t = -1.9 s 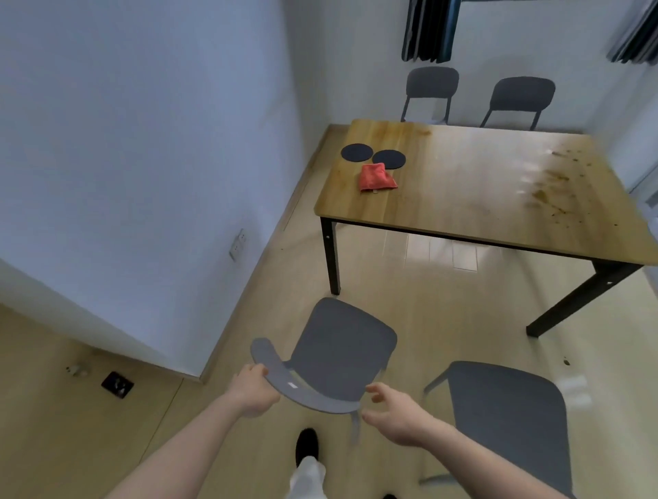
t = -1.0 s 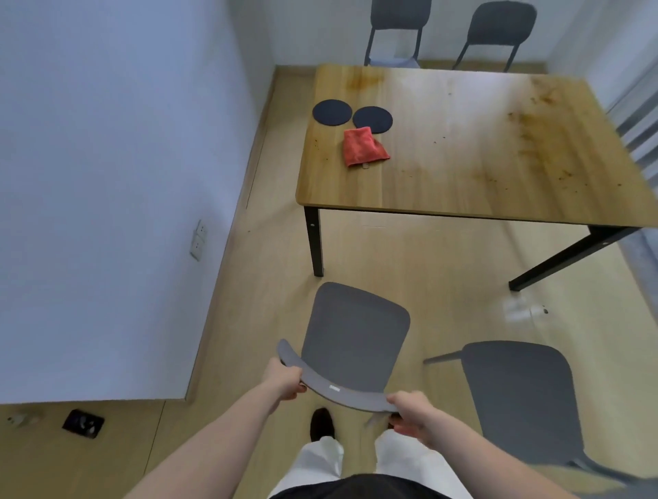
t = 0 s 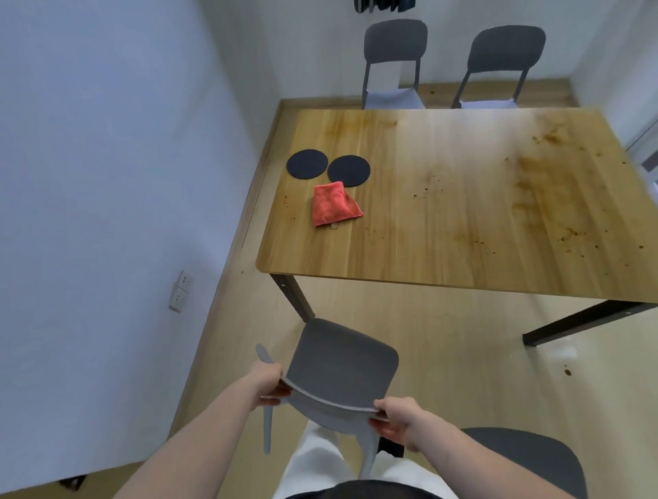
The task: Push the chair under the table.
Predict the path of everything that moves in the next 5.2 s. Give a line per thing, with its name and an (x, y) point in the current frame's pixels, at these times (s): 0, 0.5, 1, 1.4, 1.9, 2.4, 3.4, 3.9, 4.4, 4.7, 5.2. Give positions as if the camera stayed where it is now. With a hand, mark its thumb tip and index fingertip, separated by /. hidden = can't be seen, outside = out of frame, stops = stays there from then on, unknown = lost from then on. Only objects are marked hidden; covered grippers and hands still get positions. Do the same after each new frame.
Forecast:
gray plastic chair: (334, 389) (340, 348) (343, 314) (346, 319) (352, 305) (359, 313) stops
gray plastic chair: (535, 463) (535, 463) (535, 463) (535, 463) (535, 463) (535, 463) (535, 463) (535, 463) outside outside outside
left hand: (276, 371)/(285, 381) (293, 324)/(300, 331) (302, 317)/(303, 318) (310, 318)/(309, 318) (316, 295)/(317, 297) (325, 342)/(326, 322) outside outside outside outside outside
right hand: (373, 409)/(375, 412) (396, 349)/(388, 350) (394, 322)/(390, 321) (395, 322)/(396, 320) (404, 303)/(400, 299) (408, 331)/(408, 317) outside outside outside outside outside

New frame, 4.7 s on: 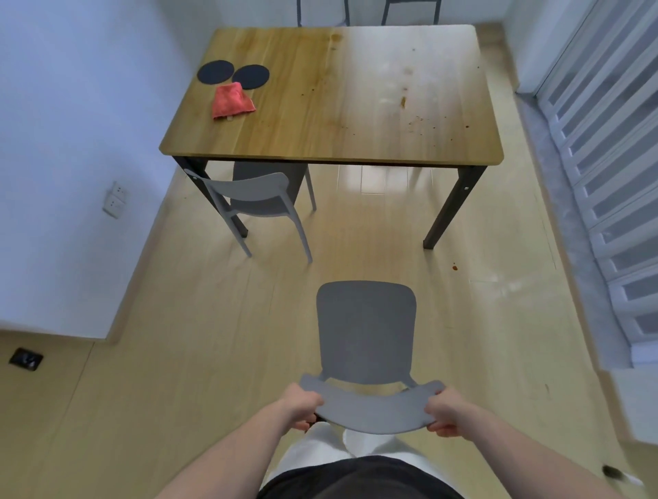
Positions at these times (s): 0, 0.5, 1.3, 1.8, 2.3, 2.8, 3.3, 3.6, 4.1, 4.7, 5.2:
gray plastic chair: (257, 193) (257, 193) (257, 193) (257, 193) (257, 193) (257, 193) (257, 193) (257, 193) (257, 193) (243, 191) (245, 181)
gray plastic chair: (368, 370) (366, 325) (364, 275) (366, 248) (366, 200) (366, 196) (363, 183) (362, 173) (358, 164) stops
left hand: (318, 399)/(309, 396) (319, 322)/(307, 318) (315, 239)/(304, 239) (323, 212)/(319, 213) (322, 185)/(316, 186) (320, 184)/(314, 187) (319, 168)/(312, 169) (319, 174)/(313, 172) (268, 169)/(256, 174) (249, 185)/(244, 190) (257, 176)/(254, 180)
right hand: (435, 406)/(433, 404) (426, 333)/(438, 318) (421, 246)/(419, 247) (421, 215)/(416, 218) (416, 181)/(413, 183) (410, 183)/(410, 188) (399, 170)/(401, 175) (397, 168)/(399, 172) (354, 170)/(360, 179) (328, 163)/(328, 168) (338, 161)/(345, 168)

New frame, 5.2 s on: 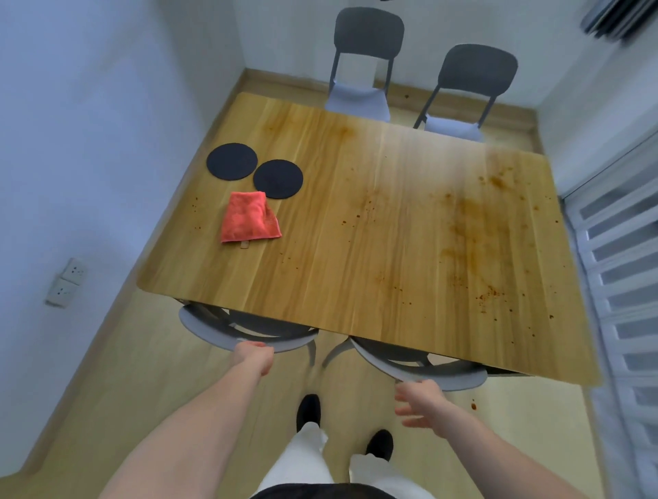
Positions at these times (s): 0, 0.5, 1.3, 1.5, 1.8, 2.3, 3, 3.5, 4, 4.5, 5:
left hand: (273, 353)/(266, 349) (347, 356)/(344, 346) (555, 349)/(543, 326) (608, 318)/(596, 298) outside outside outside (644, 93)/(632, 88) (605, 76)/(591, 72) (563, 33)/(551, 33) (523, 47)/(511, 51)
right hand: (401, 389)/(405, 386) (442, 398)/(443, 376) outside/(647, 336) outside outside outside outside outside (639, 45)/(624, 43) (591, 22)/(577, 21) (532, 35)/(517, 30)

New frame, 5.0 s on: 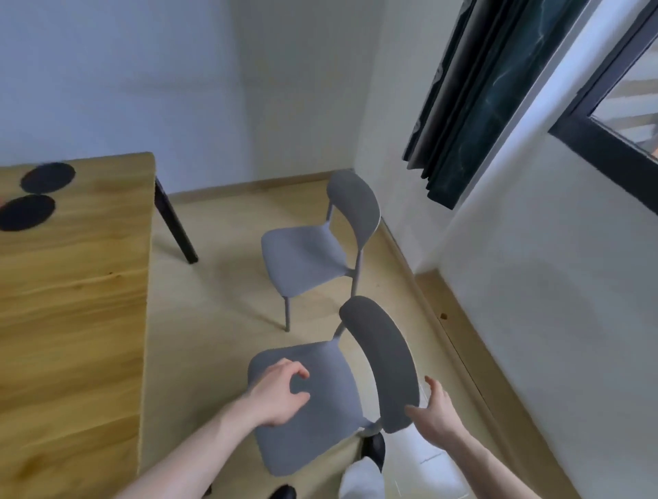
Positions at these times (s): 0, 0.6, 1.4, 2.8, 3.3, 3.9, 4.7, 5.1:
gray plastic chair: (337, 391) (344, 378) (277, 344) (213, 368) (192, 368) (190, 369) (178, 353) (178, 353)
left hand: (307, 391)/(308, 374) (324, 361)/(316, 351) (259, 369)/(257, 378) (181, 398)/(190, 391) (171, 428)/(177, 427) (157, 437)/(167, 440) (222, 330)/(226, 333) (301, 280)/(304, 281)
right hand: (407, 408)/(427, 377) (407, 370)/(409, 361) (310, 310)/(313, 308) (216, 325)/(218, 329) (198, 355)/(198, 353) (175, 365)/(179, 364) (284, 284)/(282, 276) (357, 256)/(354, 250)

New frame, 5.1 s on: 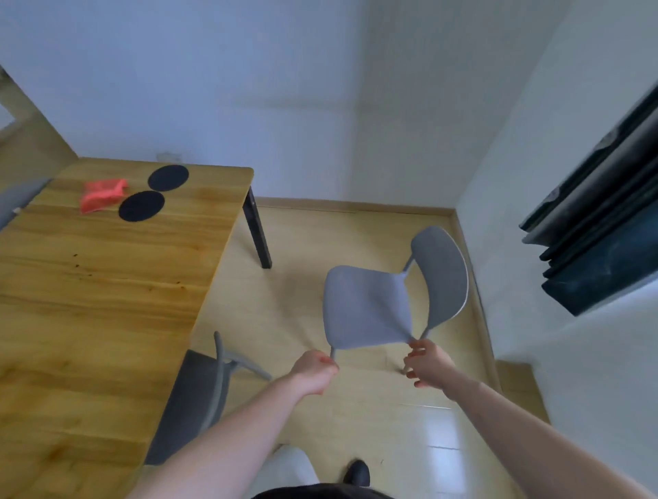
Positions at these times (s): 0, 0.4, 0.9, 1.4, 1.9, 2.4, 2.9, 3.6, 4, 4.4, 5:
gray plastic chair: (393, 303) (393, 303) (395, 306) (392, 309) (361, 294) (348, 290) (308, 277) (260, 266) (258, 264) (245, 251) (232, 254)
left hand: (333, 370)/(336, 373) (351, 332)/(353, 336) (361, 290)/(362, 289) (376, 284)/(378, 286) (388, 280)/(384, 306) (359, 295)/(363, 295) (279, 273)/(277, 273) (233, 284)/(234, 283) (235, 288)/(238, 288) (213, 284)/(214, 279) (210, 302)/(207, 304)
right hand: (409, 364)/(410, 350) (426, 327)/(430, 317) (446, 284)/(461, 274) (447, 280)/(457, 286) (394, 257)/(395, 268) (368, 251)/(366, 256) (308, 246)/(308, 250) (260, 249)/(260, 247) (262, 249)/(260, 247) (239, 245)/(240, 245) (246, 257)/(254, 258)

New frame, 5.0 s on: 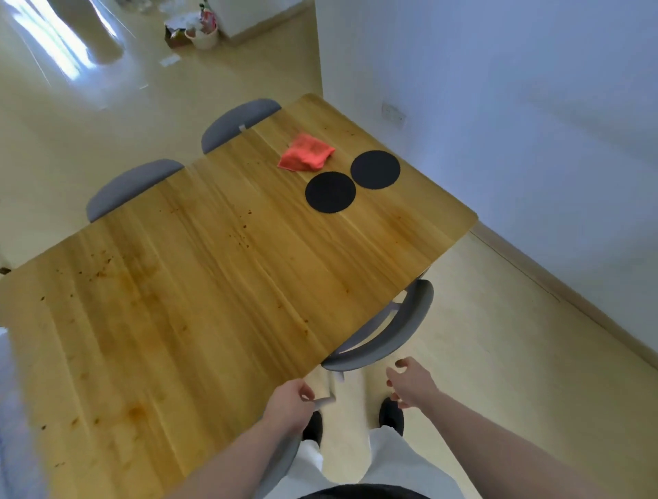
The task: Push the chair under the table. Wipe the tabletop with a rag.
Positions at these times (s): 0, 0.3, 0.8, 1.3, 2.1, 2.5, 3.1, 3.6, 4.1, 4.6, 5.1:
left hand: (316, 400)/(312, 396) (272, 400)/(277, 400) (242, 464)/(250, 468) outside outside outside outside outside outside outside outside
right hand: (390, 368)/(398, 364) (353, 431)/(364, 421) outside/(334, 495) outside outside outside outside outside outside outside outside/(20, 118)

